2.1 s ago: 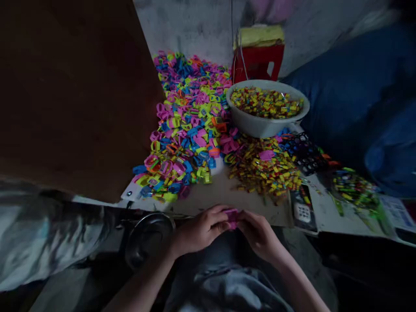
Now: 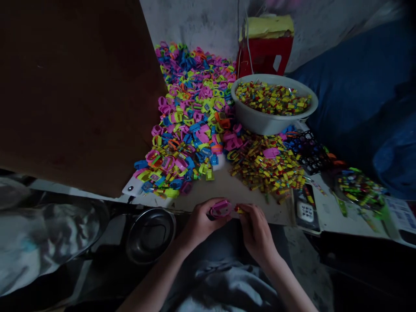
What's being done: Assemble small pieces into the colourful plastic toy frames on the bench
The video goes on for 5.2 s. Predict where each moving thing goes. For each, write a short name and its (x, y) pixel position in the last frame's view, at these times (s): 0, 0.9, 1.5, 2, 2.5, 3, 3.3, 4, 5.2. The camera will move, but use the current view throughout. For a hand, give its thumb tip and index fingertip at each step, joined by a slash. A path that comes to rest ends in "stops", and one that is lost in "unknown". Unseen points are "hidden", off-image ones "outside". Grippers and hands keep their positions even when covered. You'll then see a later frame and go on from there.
pink plastic toy frame: (221, 209) (223, 215) (170, 169) hidden hidden hidden hidden hidden hidden
small yellow and red piece: (239, 210) (238, 216) (183, 165) hidden hidden hidden hidden hidden hidden
pink plastic toy frame: hidden hidden hidden hidden (235, 145) (230, 159) (227, 187) (224, 239) (222, 208)
left hand: (231, 217)/(228, 201) (233, 223)/(232, 213) (180, 170)/(172, 159) (225, 152)/(222, 136) (243, 154)/(238, 141) (238, 165)/(235, 154) (233, 196)/(229, 186) (230, 257)/(230, 236) (233, 219)/(227, 201)
right hand: (243, 217)/(237, 210) (238, 222)/(235, 215) (257, 192)/(252, 185) (248, 204)/(245, 199) (243, 204)/(239, 198) (247, 201)/(243, 195) (252, 205)/(249, 200) (239, 224)/(233, 225) (253, 205)/(249, 199)

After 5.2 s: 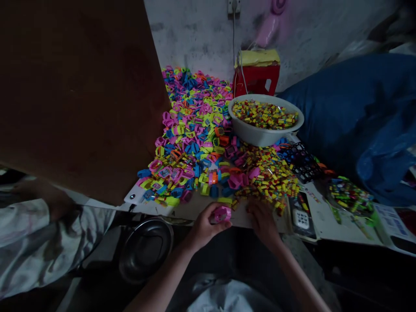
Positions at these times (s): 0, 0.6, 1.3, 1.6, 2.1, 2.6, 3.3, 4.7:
pink plastic toy frame: (221, 214) (228, 226) (223, 232) (225, 235) (226, 235) (217, 224) hidden hidden
small yellow and red piece: hidden (243, 227) (242, 243) (243, 235) (241, 240) (232, 227) hidden hidden
blue plastic toy frame: (214, 191) (214, 191) (214, 191) (214, 191) (214, 191) (214, 191) (214, 191) (229, 213)
left hand: (232, 224)/(226, 208) (243, 236)/(235, 214) (234, 247)/(230, 236) (239, 252)/(234, 228) (239, 250)/(232, 239) (227, 232)/(220, 225) (206, 193)/(203, 189) (229, 215)/(229, 207)
right hand: (251, 213)/(247, 207) (247, 231)/(238, 224) (241, 247)/(241, 248) (246, 240)/(239, 233) (241, 245)/(236, 231) (240, 234)/(239, 225) (254, 220)/(253, 212) (246, 250)/(239, 236)

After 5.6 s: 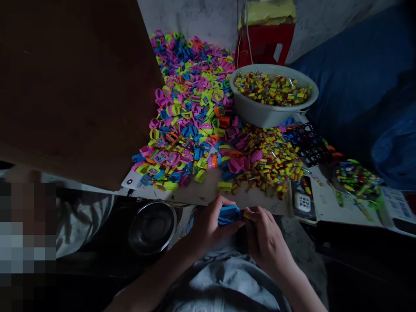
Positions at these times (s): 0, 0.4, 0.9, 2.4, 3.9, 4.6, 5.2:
yellow plastic toy frame: (224, 186) (224, 186) (224, 186) (225, 184) (229, 204) (228, 208) (227, 217)
small yellow and red piece: hidden hidden hidden (251, 201) (247, 203) (251, 207) (244, 225)
left hand: (243, 223)/(232, 207) (246, 224)/(233, 208) (242, 221)/(232, 212) (227, 189)/(225, 187) (237, 214)/(239, 195) (236, 219)/(238, 195) (235, 230)/(241, 215)
right hand: (249, 223)/(242, 219) (253, 224)/(247, 221) (245, 226)/(243, 221) (253, 206)/(250, 202) (251, 208)/(247, 203) (253, 210)/(248, 205) (241, 228)/(242, 231)

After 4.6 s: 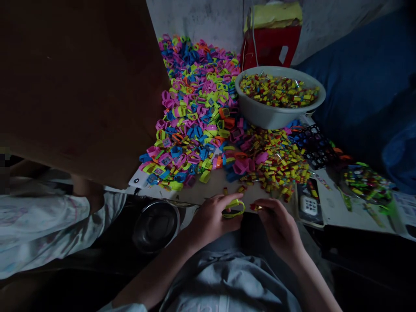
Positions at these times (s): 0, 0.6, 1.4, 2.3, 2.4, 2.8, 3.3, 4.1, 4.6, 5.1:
yellow plastic toy frame: (233, 208) (233, 217) hidden hidden hidden hidden hidden hidden hidden hidden
small yellow and red piece: (256, 207) (249, 226) hidden hidden hidden hidden hidden hidden hidden hidden
pink plastic toy frame: hidden hidden hidden hidden hidden (218, 157) (232, 195) (242, 208) (240, 214) (230, 204)
small yellow and red piece: hidden hidden hidden hidden hidden hidden (252, 197) (262, 212) (256, 218) (239, 216)
left hand: (241, 219)/(243, 196) (240, 230)/(245, 216) (184, 155)/(176, 140) (216, 165)/(213, 159) (216, 164)/(214, 159) (219, 162)/(216, 165) (236, 206)/(237, 186) (252, 219)/(249, 196) (255, 223)/(248, 212) (231, 205)/(232, 211)
right hand: (258, 211)/(253, 206) (245, 229)/(247, 232) (235, 197)/(233, 196) (248, 201)/(243, 196) (249, 200)/(245, 195) (249, 206)/(245, 205) (256, 206)/(261, 207) (260, 217)/(261, 214) (251, 223)/(253, 226) (237, 220)/(237, 216)

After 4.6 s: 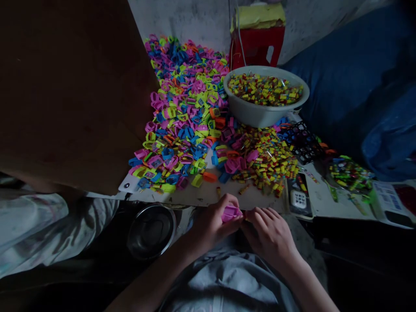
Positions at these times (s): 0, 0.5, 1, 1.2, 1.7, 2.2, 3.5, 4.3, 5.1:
pink plastic toy frame: (231, 213) (222, 204) (226, 199) (227, 199) (164, 157) hidden hidden hidden hidden
small yellow and red piece: (247, 216) (231, 216) (234, 210) (236, 209) (176, 149) hidden hidden hidden hidden
orange plastic toy frame: (209, 176) (209, 176) (209, 176) (209, 176) (209, 176) (210, 176) (231, 205) (227, 217) (154, 146)
small yellow and red piece: hidden hidden hidden hidden hidden (239, 200) (243, 205) (242, 215) hidden
left hand: (245, 220)/(240, 210) (223, 205)/(224, 210) (226, 201)/(224, 209) (226, 201)/(224, 208) (170, 153)/(168, 157) (211, 180)/(213, 179) (237, 215)/(239, 207) (238, 222)/(238, 217) (162, 150)/(155, 142)
right hand: (243, 221)/(245, 224) (230, 219)/(229, 215) (231, 210)/(227, 210) (233, 208)/(230, 210) (245, 195)/(240, 192) (240, 204)/(236, 203) (246, 214)/(240, 209) (240, 220)/(240, 224) (232, 200)/(229, 200)

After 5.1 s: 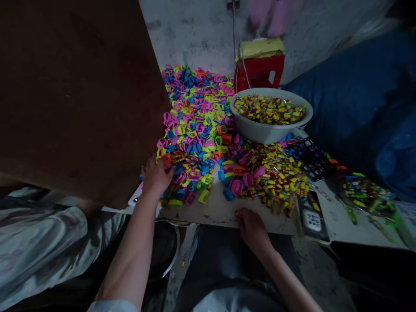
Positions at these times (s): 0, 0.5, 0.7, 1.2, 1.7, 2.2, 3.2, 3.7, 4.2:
blue plastic toy frame: (228, 194) (227, 196) (227, 203) (235, 223) (234, 220) (228, 230) hidden hidden hidden
small yellow and red piece: (238, 214) (243, 219) (245, 218) (253, 222) (250, 223) (246, 233) hidden hidden hidden
pink plastic toy frame: (236, 186) (236, 186) (236, 186) (236, 186) (236, 186) (236, 186) (236, 186) (230, 189) (234, 208)
left hand: (173, 165)/(167, 158) (231, 198)/(229, 194) (231, 207)/(229, 205) (246, 236)/(238, 201) (245, 230)/(239, 209) (237, 239)/(231, 233) (219, 180)/(218, 176) (231, 190)/(234, 187) (239, 215)/(231, 202)
right hand: (240, 218)/(237, 218) (245, 222)/(241, 219) (245, 221)/(242, 218) (254, 231)/(252, 227) (250, 233)/(246, 225) (244, 236)/(243, 236) (248, 207)/(249, 207) (250, 214)/(249, 209) (251, 221)/(247, 215)

